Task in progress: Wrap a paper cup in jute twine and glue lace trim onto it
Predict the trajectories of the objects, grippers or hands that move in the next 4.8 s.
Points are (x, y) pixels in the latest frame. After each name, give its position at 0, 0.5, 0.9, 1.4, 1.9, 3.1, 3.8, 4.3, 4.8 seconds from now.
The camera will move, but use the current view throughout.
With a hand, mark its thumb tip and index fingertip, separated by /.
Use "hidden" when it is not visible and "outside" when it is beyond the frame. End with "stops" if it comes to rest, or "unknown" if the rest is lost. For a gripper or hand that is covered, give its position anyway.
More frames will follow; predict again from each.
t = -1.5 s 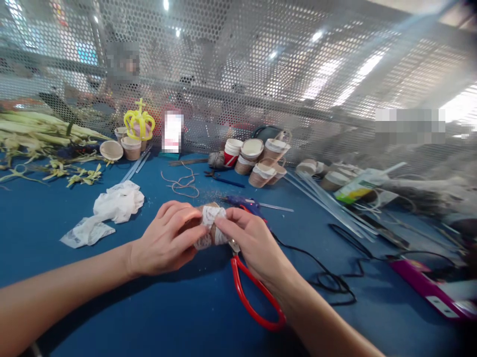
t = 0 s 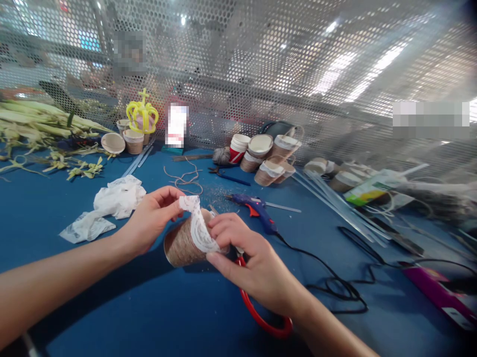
twine-wrapped paper cup: (188, 241) (186, 243) (186, 243) (184, 247) (195, 233) (199, 227) stops
white lace trim strip: (198, 224) (196, 229) (196, 228) (195, 236) (211, 219) (214, 218) (213, 213) (211, 212) (216, 218)
left hand: (193, 201)/(186, 204) (197, 210)/(189, 212) (195, 208)/(186, 214) (199, 212)/(188, 219) (200, 228)/(212, 226) (206, 251)/(200, 213) (215, 240)/(203, 224) (211, 246)/(199, 216) (204, 245)/(201, 205)
right hand: (210, 252)/(220, 260) (207, 258)/(214, 267) (207, 257)/(213, 266) (206, 263)/(214, 271) (218, 241)/(220, 245) (215, 228)/(212, 221) (219, 224)/(219, 216) (214, 231)/(217, 218) (215, 231)/(214, 231)

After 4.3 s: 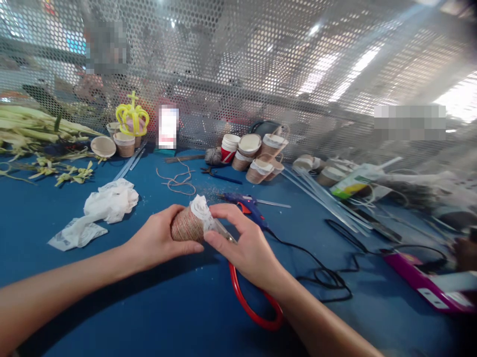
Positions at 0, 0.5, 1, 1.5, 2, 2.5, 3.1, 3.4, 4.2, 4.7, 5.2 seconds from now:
twine-wrapped paper cup: (190, 224) (193, 224) (193, 220) (192, 220) (188, 221) (183, 221) (191, 237) (193, 243) (196, 245) (194, 244) (190, 234)
white lace trim strip: (202, 211) (207, 217) (197, 220) (198, 231) (202, 239) (195, 221) (201, 224) (203, 227) (204, 227) (205, 226) (200, 216)
blue hot glue gun: (248, 204) (248, 204) (248, 204) (248, 204) (248, 204) (248, 204) (248, 204) (248, 204) (247, 204) (246, 204) (266, 196)
left hand: (203, 244)/(192, 216) (196, 244)/(192, 205) (195, 226)/(188, 227) (190, 233)/(186, 228) (197, 232)/(193, 214) (188, 206)/(189, 213) (201, 253)/(196, 220) (201, 261)/(198, 214) (198, 259)/(201, 232) (198, 262)/(202, 228) (193, 250)/(197, 220)
right hand: (205, 230)/(208, 217) (206, 230)/(205, 230) (200, 236)/(205, 245) (204, 234)/(202, 237) (201, 237)/(201, 235) (212, 229)/(215, 230) (208, 224)/(206, 227) (207, 220)/(207, 225) (223, 202)/(221, 204) (247, 203)/(244, 199) (248, 208)/(251, 213)

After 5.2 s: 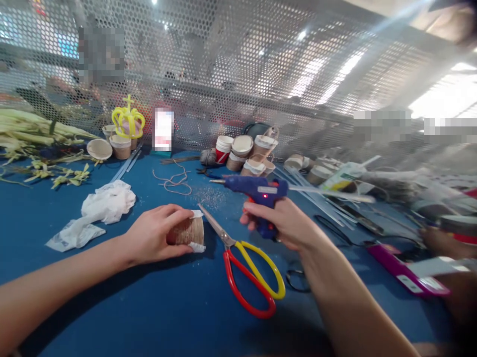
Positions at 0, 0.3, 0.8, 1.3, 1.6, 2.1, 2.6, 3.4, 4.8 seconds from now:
twine-wrapped paper cup: (187, 231) (183, 220) (184, 219) (184, 219) (183, 219) (184, 220) (184, 223) (185, 225) (182, 217)
white lace trim strip: (197, 214) (193, 203) (193, 201) (193, 202) (193, 201) (194, 203) (196, 204) (197, 208) (195, 232)
blue hot glue gun: (257, 193) (253, 211) (250, 211) (249, 213) (250, 213) (248, 211) (249, 212) (248, 215) (254, 219)
left hand: (190, 247)/(193, 218) (187, 234)/(189, 205) (187, 233)/(190, 203) (186, 232)/(189, 203) (186, 232)/(189, 203) (187, 234)/(190, 205) (188, 238)/(191, 205) (189, 241)/(192, 208) (189, 233)/(188, 204)
right hand: (241, 205)/(244, 210) (233, 224)/(234, 232) (231, 226)/(246, 245) (231, 225)/(255, 254) (231, 224)/(256, 255) (230, 224)/(255, 254) (231, 224)/(255, 256) (230, 229)/(242, 243) (235, 233)/(257, 254)

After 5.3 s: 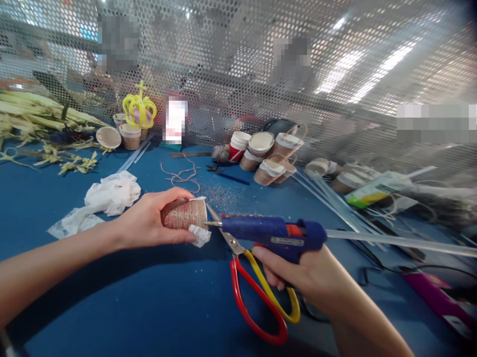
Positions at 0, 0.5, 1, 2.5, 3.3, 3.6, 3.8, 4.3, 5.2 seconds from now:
twine-wrapped paper cup: (186, 216) (185, 215) (186, 216) (186, 217) (189, 223) (189, 223) (190, 227) (189, 223) (189, 223)
white lace trim strip: (200, 235) (200, 234) (199, 235) (201, 238) (202, 243) (203, 244) (203, 248) (202, 245) (202, 244)
left hand: (192, 235)/(193, 202) (192, 234)/(193, 201) (192, 233)/(193, 202) (194, 240)/(196, 207) (194, 243)/(198, 209) (193, 243)/(198, 206) (193, 247)/(199, 209) (195, 244)/(199, 210) (194, 246)/(197, 206)
right hand: (248, 244)/(272, 273) (248, 245)/(265, 267) (247, 247)/(271, 274) (245, 244)/(252, 259) (243, 246)/(254, 262) (244, 243)/(257, 266) (245, 238)/(252, 257) stops

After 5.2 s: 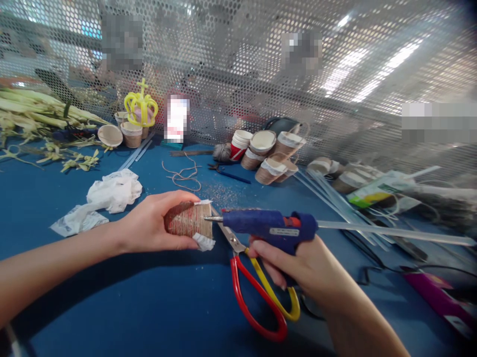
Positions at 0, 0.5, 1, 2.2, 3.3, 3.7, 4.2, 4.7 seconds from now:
white lace trim strip: (203, 241) (206, 212) (208, 211) (206, 214) (205, 212) (205, 213) (201, 220) (200, 219)
blue hot glue gun: (274, 226) (274, 216) (273, 214) (264, 227) (269, 223) (271, 225) (283, 209) (266, 222)
left hand: (195, 243)/(198, 203) (192, 243)/(200, 205) (191, 238)/(203, 213) (192, 243)/(200, 205) (193, 244)/(197, 199) (192, 244)/(197, 199) (197, 216)/(191, 201) (192, 198)/(190, 209)
right hand: (248, 237)/(252, 253) (256, 225)/(248, 239) (255, 224)/(247, 236) (240, 238)/(242, 245) (245, 235)/(245, 246) (241, 239)/(244, 248) (258, 222)/(256, 230) (245, 237)/(262, 263)

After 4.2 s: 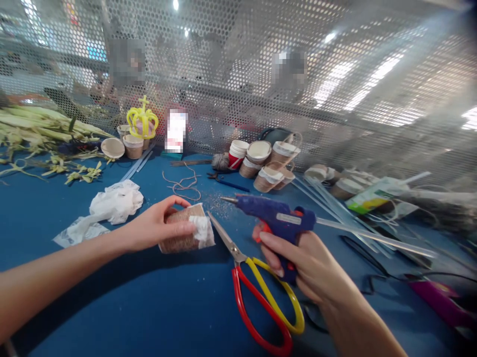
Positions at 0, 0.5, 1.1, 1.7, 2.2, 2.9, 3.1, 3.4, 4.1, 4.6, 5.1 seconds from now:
twine-wrapped paper cup: (186, 230) (184, 233) (189, 237) (190, 237) (190, 233) (195, 244) (195, 247) (195, 248) (194, 248) (192, 249) (185, 254)
white lace trim strip: (201, 230) (201, 229) (206, 236) (206, 240) (205, 236) (211, 238) (209, 240) (209, 242) (207, 242) (205, 244) (201, 246)
blue hot glue gun: (279, 218) (264, 231) (265, 230) (273, 212) (256, 214) (264, 221) stops
left hand: (197, 225)/(191, 211) (192, 208)/(191, 219) (196, 234)/(194, 215) (197, 253)/(196, 216) (194, 242)/(195, 214) (194, 230)/(197, 219) (194, 227)/(195, 225) (200, 235)/(195, 232) (197, 229)/(190, 235) (199, 230)/(190, 226) (197, 218)/(197, 213)
right hand: (257, 231)/(255, 239) (244, 247)/(263, 273) (245, 246)/(267, 275) (255, 219)/(257, 229) (258, 214)/(263, 223) (209, 253)/(212, 257) (210, 256)/(209, 260) (209, 258)/(210, 264) (209, 259)/(211, 267) (206, 262)/(208, 271) (206, 269)/(208, 275)

